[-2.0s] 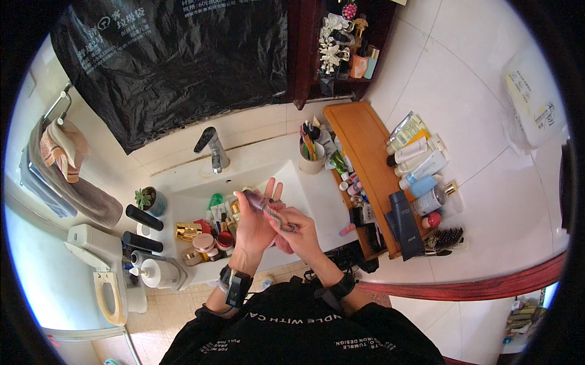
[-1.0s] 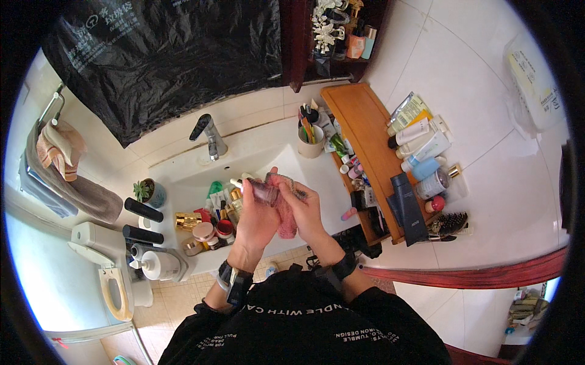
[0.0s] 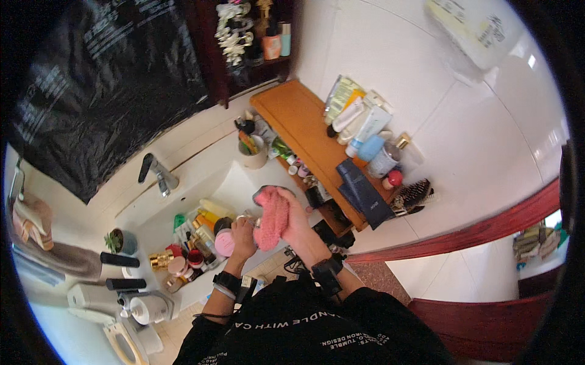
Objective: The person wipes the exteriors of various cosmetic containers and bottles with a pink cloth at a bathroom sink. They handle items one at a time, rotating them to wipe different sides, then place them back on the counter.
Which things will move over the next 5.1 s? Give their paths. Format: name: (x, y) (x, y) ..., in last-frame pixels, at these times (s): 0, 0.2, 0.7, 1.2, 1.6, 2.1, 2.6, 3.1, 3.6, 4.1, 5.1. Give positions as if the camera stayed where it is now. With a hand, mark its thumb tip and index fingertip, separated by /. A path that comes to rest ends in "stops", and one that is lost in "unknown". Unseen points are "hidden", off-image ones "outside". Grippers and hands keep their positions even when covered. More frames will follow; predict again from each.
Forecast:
pink cloth with gray edge: (271, 219) (269, 217) (267, 217) (271, 218) (270, 207) (265, 202) (266, 202) (267, 200) (273, 203) (269, 198) (235, 259)
beige cup with toothbrushes: (253, 153) (253, 153) (253, 153) (253, 153) (254, 159) (222, 155) (217, 145) stops
lavender jar with black lid: (247, 127) (247, 127) (247, 127) (247, 127) (247, 127) (247, 127) (247, 127) (247, 127) (245, 132) (223, 154) (208, 270)
left hand: (254, 235)/(254, 220) (254, 242)/(249, 223) (249, 216)/(249, 211) (232, 154)/(230, 150) (245, 161)/(243, 154) (210, 160)/(208, 156) (215, 151)/(207, 147) (233, 150)/(221, 143) (257, 142)/(244, 132) (225, 173)/(218, 156) (204, 259)/(212, 251)
right hand: (280, 187)/(270, 188) (280, 189)/(271, 188) (277, 189)/(266, 190) (279, 193)/(268, 192) (281, 186)/(271, 184) (276, 182)/(266, 182) (279, 181)/(266, 183) (279, 181)/(268, 180) (285, 184)/(275, 182) (282, 173)/(266, 172) (222, 262)/(220, 250)

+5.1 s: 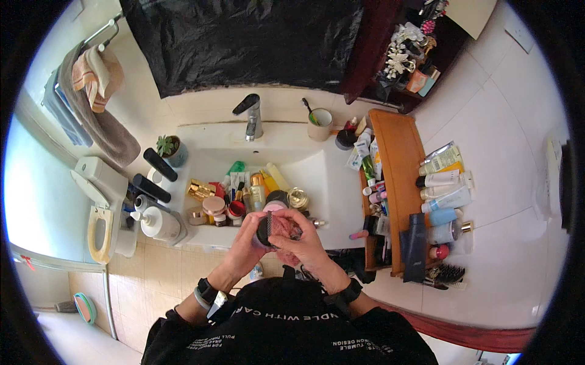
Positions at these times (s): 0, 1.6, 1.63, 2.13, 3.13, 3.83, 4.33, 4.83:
pink cloth with gray edge: (285, 235) (286, 236) (285, 236) (278, 223) (275, 203) (288, 221) (286, 226) (271, 204)
lavender jar with black lid: (263, 232) (265, 213) (264, 209) (261, 192) (252, 199) (264, 196) (271, 203) (262, 206)
left hand: (255, 217)/(267, 215) (244, 195)/(270, 200) (243, 193)/(268, 196) (244, 184)/(255, 174) (262, 197)/(256, 179) (242, 189)/(263, 179) (250, 192)/(267, 180) (250, 187)/(273, 196)
right hand: (272, 231)/(276, 219) (286, 205)/(278, 208) (286, 203)/(277, 208) (285, 183)/(278, 187) (272, 201)/(271, 191) (287, 196)/(283, 187) (288, 197)/(283, 187) (274, 206)/(273, 196)

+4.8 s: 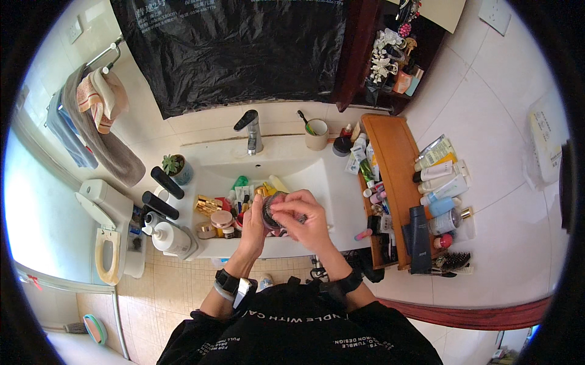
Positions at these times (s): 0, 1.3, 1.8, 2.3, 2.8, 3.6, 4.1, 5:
pink cloth with gray edge: (277, 210) (293, 231) (286, 229) (296, 233) (306, 231) (281, 213) (287, 201) (291, 203)
lavender jar with black lid: (269, 213) (278, 218) (269, 212) (283, 225) (281, 220) (261, 203) (274, 209) (272, 210)
left hand: (256, 196)/(278, 203) (262, 203)/(272, 204) (255, 197)/(271, 198) (270, 208)/(282, 213) (263, 207)/(288, 206) (246, 199)/(272, 192) (267, 207)/(284, 199) (279, 213)/(278, 202)
right hand: (280, 212)/(278, 203) (282, 203)/(283, 202) (275, 208)/(280, 195) (283, 201)/(281, 205) (305, 203)/(299, 198) (277, 225)/(274, 212) (289, 212)/(286, 199) (290, 210)/(284, 199)

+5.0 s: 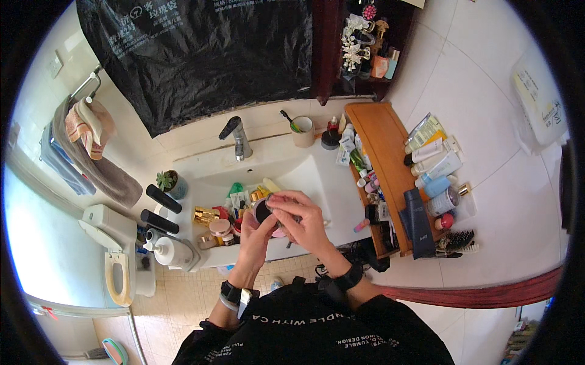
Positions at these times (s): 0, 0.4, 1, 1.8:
pink cloth with gray edge: (281, 203) (275, 202) (293, 223) (295, 226)
left hand: (271, 214)/(270, 203) (258, 210)/(267, 203) (236, 205)/(261, 197) (256, 212)/(265, 201)
right hand: (281, 210)/(274, 200) (272, 215)/(266, 205) (286, 204)/(280, 195) (285, 199)/(280, 193)

